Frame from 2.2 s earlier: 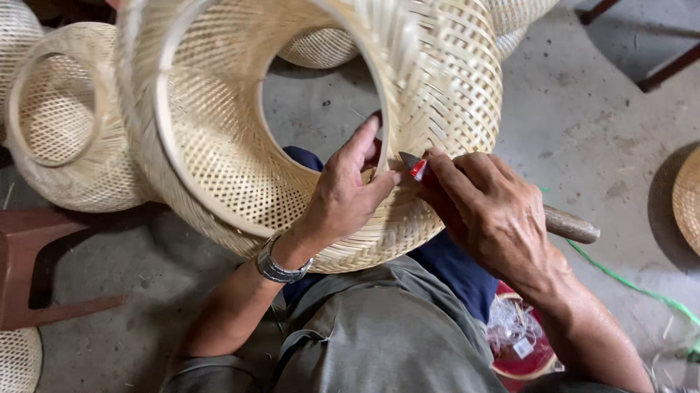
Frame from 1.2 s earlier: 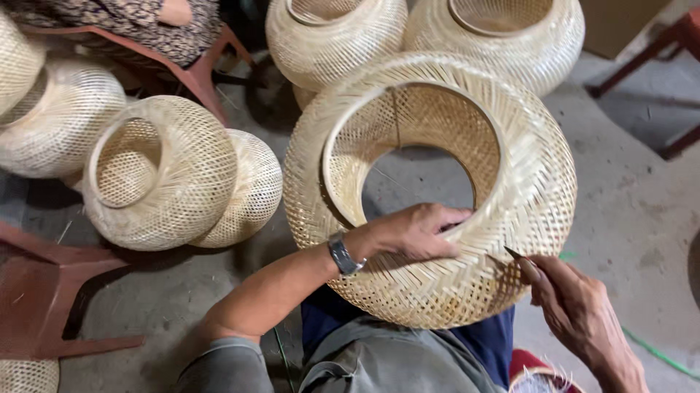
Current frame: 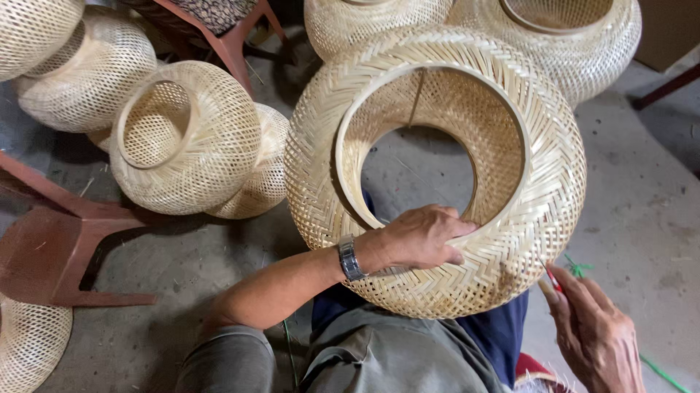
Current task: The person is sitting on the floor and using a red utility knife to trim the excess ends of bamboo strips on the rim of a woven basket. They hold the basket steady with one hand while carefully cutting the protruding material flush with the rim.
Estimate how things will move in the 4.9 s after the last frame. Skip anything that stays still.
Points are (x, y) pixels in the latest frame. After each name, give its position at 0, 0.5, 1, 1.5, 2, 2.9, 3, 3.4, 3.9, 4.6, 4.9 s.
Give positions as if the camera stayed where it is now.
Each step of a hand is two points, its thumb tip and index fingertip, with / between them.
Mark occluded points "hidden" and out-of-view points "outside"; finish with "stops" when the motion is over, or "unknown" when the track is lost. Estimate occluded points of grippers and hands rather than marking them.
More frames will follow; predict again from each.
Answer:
large woven bamboo basket: (434, 175) (428, 176) (417, 182) stops
red-wrapped knife with wooden handle: (576, 317) (572, 339) (563, 325) (563, 320) (570, 318) (561, 306) (566, 304) (567, 313) (563, 325) (550, 316) (548, 316)
left hand: (460, 266)/(472, 232) (469, 268)/(476, 235) (470, 268)/(458, 250) (469, 265)/(456, 251) (468, 267)/(457, 250) (468, 275)/(454, 259) (471, 275)/(458, 259) (468, 273)/(454, 257) (468, 271)/(456, 254) stops
right hand: (551, 291)/(554, 265) (525, 313)/(533, 293) (506, 302)/(518, 273) (504, 296)/(518, 269) (506, 293)/(516, 268) (516, 281)/(517, 260) (515, 280)/(519, 263) (510, 297)/(516, 270) (500, 302)/(512, 274) (499, 288)/(504, 267) (503, 285)/(505, 267)

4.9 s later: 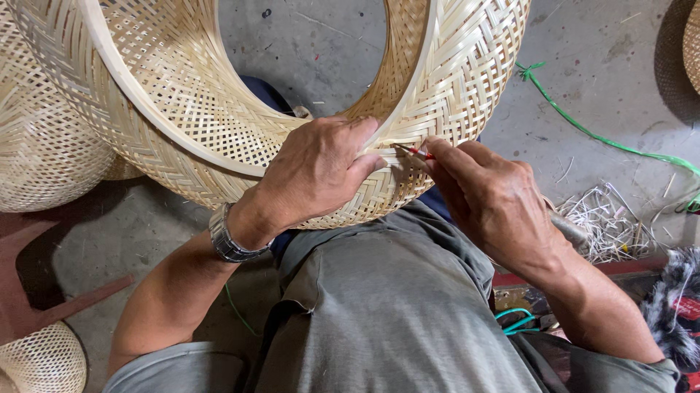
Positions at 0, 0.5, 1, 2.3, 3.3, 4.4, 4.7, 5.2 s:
red-wrapped knife with wooden handle: (489, 191) (493, 190) (487, 190) (483, 181) (474, 183) (503, 195) (471, 196) (495, 187)
left hand: (386, 163)/(369, 141) (386, 161)/(365, 146) (386, 162)/(368, 143) (366, 146)/(352, 156) (367, 142)/(350, 157) (361, 153)/(357, 150) (358, 156)/(355, 154) (387, 148)/(349, 158)
right hand: (428, 171)/(426, 145) (420, 176)/(424, 144) (425, 165)/(423, 145) (423, 166)/(420, 135) (419, 168)/(420, 140) (429, 194)/(438, 144) (388, 211)/(389, 154) (443, 160)/(467, 109)

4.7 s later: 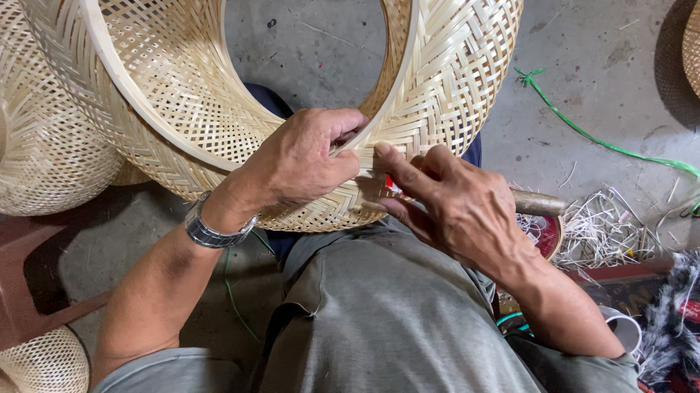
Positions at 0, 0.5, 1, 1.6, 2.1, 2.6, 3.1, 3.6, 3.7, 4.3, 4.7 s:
large woven bamboo basket: (265, 63) (257, 62) (262, 49) (248, 26) stops
red-wrapped knife with wooden handle: (465, 193) (489, 184) (495, 149) (512, 156) (501, 149) (515, 149) (498, 147) (493, 149) (493, 149) (496, 152) (490, 161)
left hand: (354, 155)/(350, 154) (382, 147)/(345, 157) (384, 136)/(382, 118) (383, 118)/(378, 115) (382, 116)/(371, 113) (382, 121)/(372, 120) (385, 122)/(372, 118) (387, 123)/(367, 125) (386, 122)/(372, 122) (386, 121)/(385, 105) (384, 121)/(383, 106)
right hand: (383, 209)/(384, 152) (438, 159)/(460, 108) (436, 146)/(510, 55) (452, 154)/(470, 96) (435, 152)/(445, 99) (432, 158)/(438, 101) (430, 152)/(432, 100) (434, 143)/(421, 103) (432, 142)/(420, 102) (420, 155)/(418, 102) (431, 163)/(419, 104)

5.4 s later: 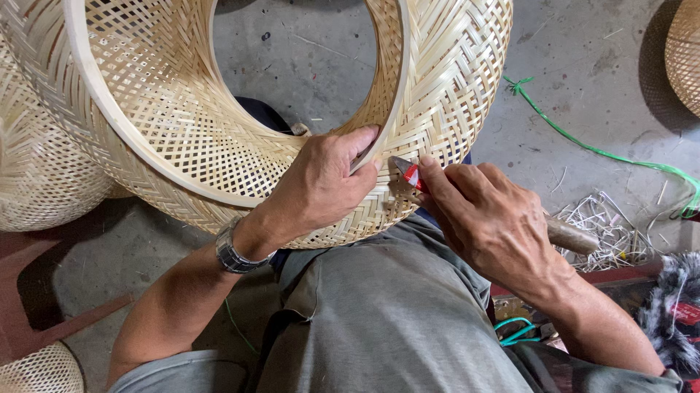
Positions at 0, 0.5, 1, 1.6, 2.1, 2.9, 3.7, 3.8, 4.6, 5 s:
large woven bamboo basket: (246, 76) (246, 77) (245, 78) (244, 76) (244, 75) (252, 75) (255, 52) (240, 52) (253, 58) (254, 59)
red-wrapped knife with wooden handle: (490, 204) (485, 203) (487, 199) (466, 184) (480, 185) (495, 159) (493, 197) (480, 199) (470, 202) (469, 199)
left hand: (373, 161)/(385, 143) (373, 161)/(382, 148) (377, 163)/(376, 157) (377, 167)/(384, 151) (382, 163)/(384, 144) (409, 147)/(371, 159) (408, 66)/(417, 57) (419, 67)/(422, 55) (432, 85)/(433, 68) (432, 86)/(429, 69)
right hand: (426, 204)/(422, 159) (424, 205)/(415, 161) (425, 199)/(426, 155) (406, 183)/(395, 154) (428, 177)/(417, 140) (448, 146)/(496, 82) (486, 172)/(484, 125) (457, 180)/(468, 140) (437, 182)/(468, 126) (435, 182)/(458, 127)

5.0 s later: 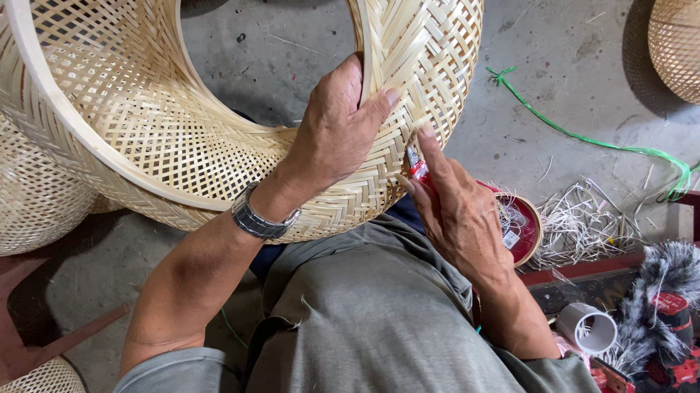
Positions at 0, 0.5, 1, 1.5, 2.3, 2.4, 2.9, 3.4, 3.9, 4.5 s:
large woven bamboo basket: (217, 74) (215, 71) (213, 70) (210, 71) (207, 71) (206, 70) (206, 72) (200, 76) stops
red-wrapped knife with wooden handle: (441, 199) (439, 187) (438, 185) (446, 185) (460, 185) (451, 195) (460, 194) (481, 189) (490, 182) (518, 175)
left hand: (396, 90)/(393, 74) (394, 91)/(397, 76) (396, 93)/(397, 78) (395, 89)/(397, 72) (319, 45)/(389, 25) (319, 51)/(381, 26) (364, 92)/(362, 95) (371, 145)/(367, 119) (373, 147)/(367, 132) (372, 150)/(367, 132)
right hand: (408, 183)/(425, 128) (408, 181)/(404, 143) (404, 180)/(403, 147) (506, 152)/(526, 117) (431, 159)/(448, 110) (410, 174)/(427, 116) (397, 179)/(388, 132) (435, 170)/(447, 123) (417, 175)/(423, 128) (419, 175)/(424, 135)

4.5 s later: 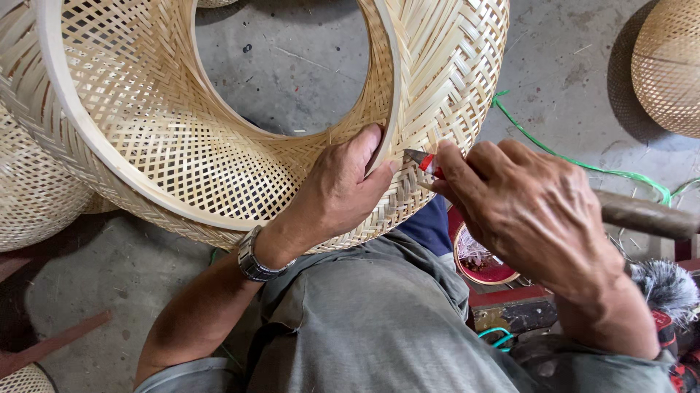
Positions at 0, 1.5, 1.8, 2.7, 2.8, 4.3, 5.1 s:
large woven bamboo basket: (235, 83) (233, 82) (231, 82) (234, 74) (234, 72) (63, 22) outside
red-wrapped knife with wooden handle: (536, 190) (521, 172) (535, 196) (485, 193) (496, 195) (420, 121) (340, 127)
left hand: (395, 162)/(390, 145) (393, 160)/(385, 152) (395, 157)/(390, 127) (382, 153)/(408, 119) (383, 150)/(405, 122) (218, 11)/(254, 32) (141, 60)/(86, 24)
right hand: (440, 187)/(445, 149) (433, 179)/(425, 148) (435, 199)/(436, 156) (412, 207)/(408, 145) (437, 188)/(433, 130) (367, 128)/(418, 21) (292, 137)/(318, 25)

